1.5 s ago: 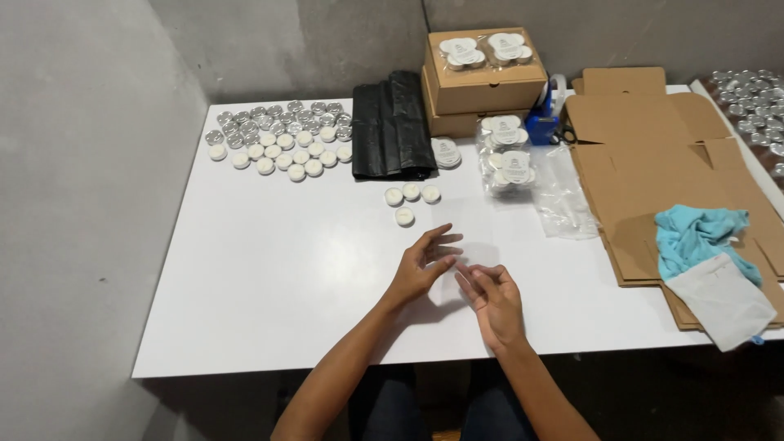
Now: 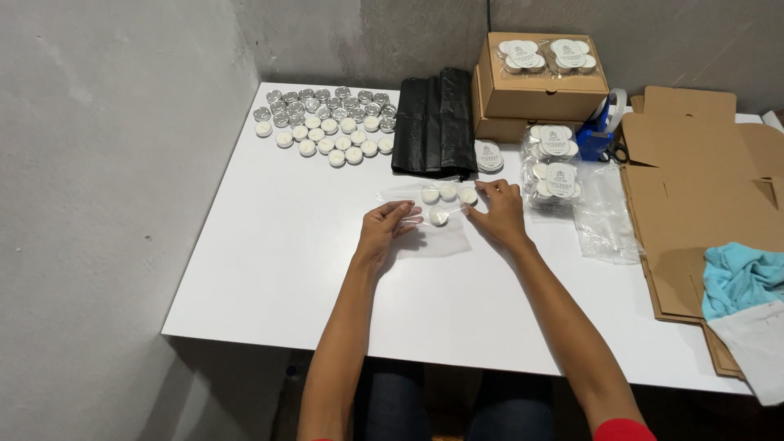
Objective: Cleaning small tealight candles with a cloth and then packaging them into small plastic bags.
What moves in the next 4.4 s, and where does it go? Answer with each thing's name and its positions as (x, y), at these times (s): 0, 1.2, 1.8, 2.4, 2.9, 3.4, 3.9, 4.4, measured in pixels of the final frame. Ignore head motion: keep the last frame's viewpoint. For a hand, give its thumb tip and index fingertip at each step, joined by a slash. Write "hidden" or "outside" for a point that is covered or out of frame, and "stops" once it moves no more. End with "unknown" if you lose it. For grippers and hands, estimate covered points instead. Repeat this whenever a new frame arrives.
clear plastic bag: (426, 223) (451, 232) (454, 219) (432, 210) (457, 220) (464, 228) (467, 235) (416, 189)
white tealight candle: (468, 196) (461, 221) (428, 221) (414, 217) (426, 224) (441, 235) (446, 239) (400, 206)
white tealight candle: (439, 217) (439, 217) (439, 217) (466, 194) (475, 199) (455, 218) (444, 219) (387, 189)
left hand: (410, 204)/(413, 202) (433, 224)/(439, 209) (412, 206)/(433, 202) (403, 200)/(418, 195) (420, 207)/(432, 201) (436, 222)/(448, 218) (439, 226)/(452, 221) (384, 196)/(395, 184)
right hand: (468, 207)/(479, 186) (468, 238)/(460, 208) (505, 182)/(492, 176) (460, 202)/(475, 189) (477, 215)/(482, 191) (473, 227)/(474, 215) (479, 221)/(469, 224) (460, 208)/(462, 191)

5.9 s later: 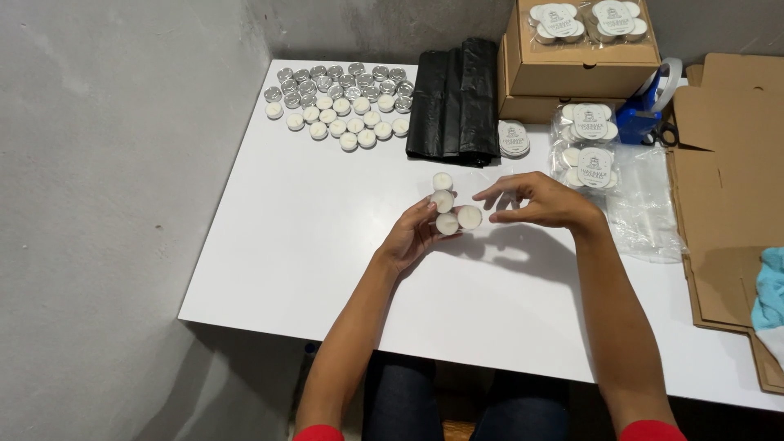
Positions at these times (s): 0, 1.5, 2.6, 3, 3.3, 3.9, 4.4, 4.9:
clear plastic bag: (472, 209) (462, 192) (464, 200) (487, 222) (484, 224) (480, 224) stops
white tealight candle: (447, 223) (433, 213) (459, 228) (476, 240) (469, 244) (463, 245) stops
white tealight candle: (442, 201) (426, 192) (443, 211) (475, 224) (470, 225) (464, 227) stops
white tealight candle: (469, 217) (454, 206) (479, 214) (500, 241) (492, 245) (486, 246) stops
white tealight candle: (442, 183) (480, 181) (463, 196) (498, 223) (493, 225) (488, 227) stops
round white printed label: (512, 137) (512, 137) (512, 137) (512, 137) (512, 137) (512, 137) (513, 132) (518, 112)
left hand: (436, 202)/(455, 191) (424, 199)/(437, 184) (445, 208)/(451, 197) (465, 219)/(465, 199) (467, 215)/(474, 209) (455, 212)/(471, 198) stops
right hand: (489, 220)/(478, 202) (488, 195)/(489, 167) (490, 204)/(487, 189) (492, 207)/(491, 200) (492, 203)/(488, 199) (504, 147)/(521, 139) (519, 137)/(530, 123) (527, 122)/(539, 108)

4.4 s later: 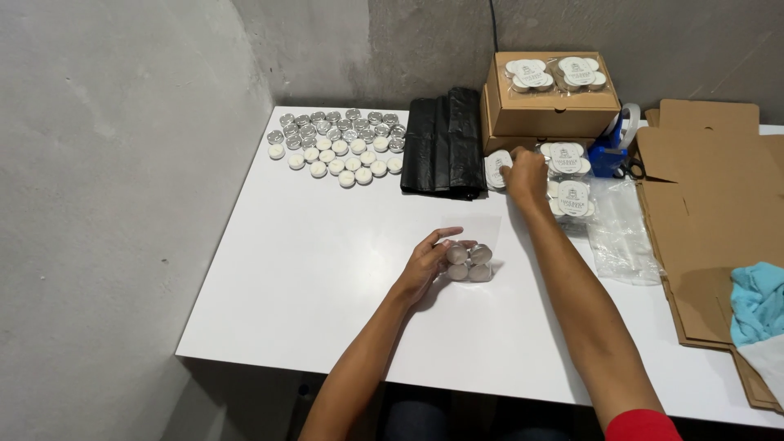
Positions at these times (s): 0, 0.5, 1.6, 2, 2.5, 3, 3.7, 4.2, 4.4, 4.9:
round white printed label: (499, 167) (502, 149) (477, 234) (477, 248) (472, 245) (476, 255) (470, 257) (485, 257) (486, 254) hidden
left hand: (449, 240)/(462, 228) (448, 239)/(463, 227) (450, 241)/(467, 234) (448, 240)/(465, 232) (447, 239)/(464, 229) (447, 242)/(464, 233) (444, 235)/(465, 226) (456, 240)/(463, 237) (454, 240)/(458, 235) (459, 249)/(458, 256)
right hand: (504, 172)/(513, 159) (511, 158)/(520, 146) (483, 224)/(474, 222) (474, 226)/(477, 236) (474, 232)/(477, 239) (468, 239)/(479, 246) (509, 207)/(509, 195) (497, 240)/(491, 236) (502, 242)/(498, 234) (507, 243)/(504, 251)

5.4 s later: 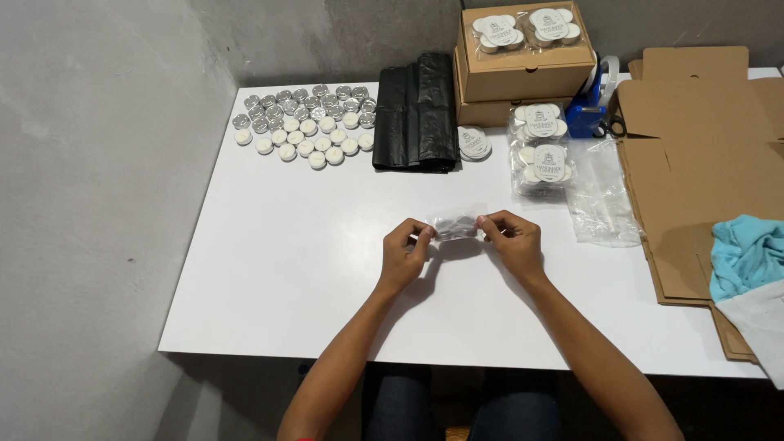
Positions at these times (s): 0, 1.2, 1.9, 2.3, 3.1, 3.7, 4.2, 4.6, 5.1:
clear plastic bag: (456, 225) (464, 241) (469, 243) (467, 241) (468, 242) (467, 242) (469, 244) (472, 245) (472, 253)
piece of clear tape: hidden hidden hidden hidden hidden hidden (584, 126) (557, 169) (477, 251)
left hand: (431, 229)/(435, 235) (447, 246)/(441, 216) (454, 253)/(455, 236) (449, 255)/(454, 231) (454, 255)/(460, 243) (454, 256)/(458, 243) (456, 255)/(460, 243) (452, 251)/(458, 243) (465, 261)/(475, 254)
right hand: (479, 218)/(478, 226) (471, 241)/(472, 231) (583, 137)/(577, 146) (595, 103)/(599, 104) (602, 114)/(608, 121) (588, 117)/(584, 121) (581, 127)/(578, 127) (569, 175)/(559, 178) (482, 253)/(473, 253)

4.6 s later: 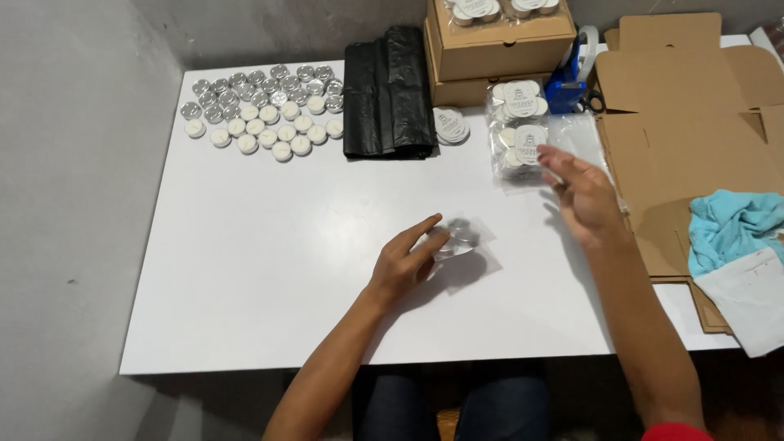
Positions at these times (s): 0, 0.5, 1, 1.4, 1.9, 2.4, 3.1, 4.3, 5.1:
clear plastic bag: (457, 239) (458, 248) (464, 249) (466, 255) (469, 259) (468, 239) (524, 144) stops
round white printed label: hidden hidden hidden hidden hidden (468, 237) (525, 138) stops
piece of clear tape: (541, 154) (463, 245) (463, 245) (467, 253) (475, 254) hidden hidden hidden hidden
turquoise and white cloth: (739, 260) (739, 260) (739, 260) (739, 260) (739, 260) (739, 260) (739, 260) hidden (468, 277)
left hand: (436, 246)/(443, 237) (451, 259)/(462, 252) (451, 266)/(464, 258) (452, 277)/(464, 268) (459, 277)/(470, 271) (451, 249)/(451, 223) (416, 227)/(423, 217) (336, 208)/(342, 198) (289, 158)/(272, 151)
right hand: (555, 160)/(544, 163) (468, 248)/(458, 248) (467, 247)/(463, 242) (468, 260)/(467, 248) (473, 261)/(473, 240) (475, 246)/(477, 232) (540, 146)/(575, 131) unknown

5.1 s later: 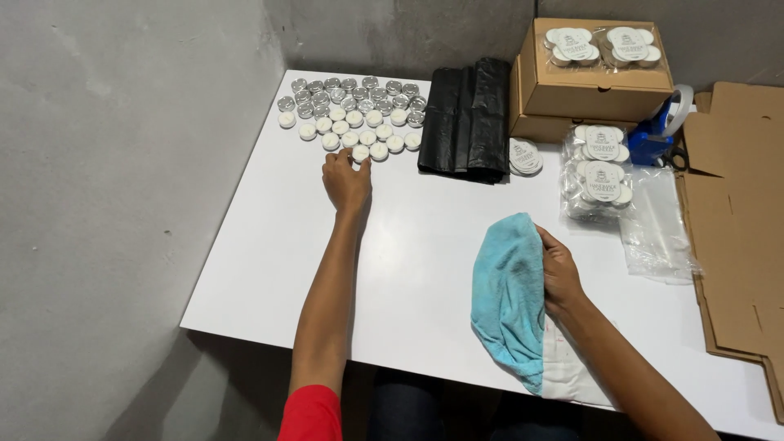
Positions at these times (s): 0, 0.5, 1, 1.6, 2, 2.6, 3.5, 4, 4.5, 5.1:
white tealight candle: (360, 153) (493, 235) (496, 237) (491, 245) (492, 246) (492, 242) (493, 246) stops
left hand: (365, 162)/(350, 153) (490, 249)/(483, 221) (497, 249)/(489, 222) (492, 259)/(486, 231) (491, 257)/(484, 225) (495, 258)/(477, 225) (497, 256)/(487, 233) (493, 257)/(485, 231) (488, 259)/(483, 237) (491, 263)/(488, 237)
right hand: (529, 237)/(519, 227) (505, 242)/(501, 220) (502, 245)/(495, 235) (501, 251)/(494, 235) (504, 253)/(496, 241) (500, 253)/(497, 226) (501, 253)/(489, 238) (499, 256)/(496, 239) (494, 258)/(494, 236) (495, 261)/(492, 240)

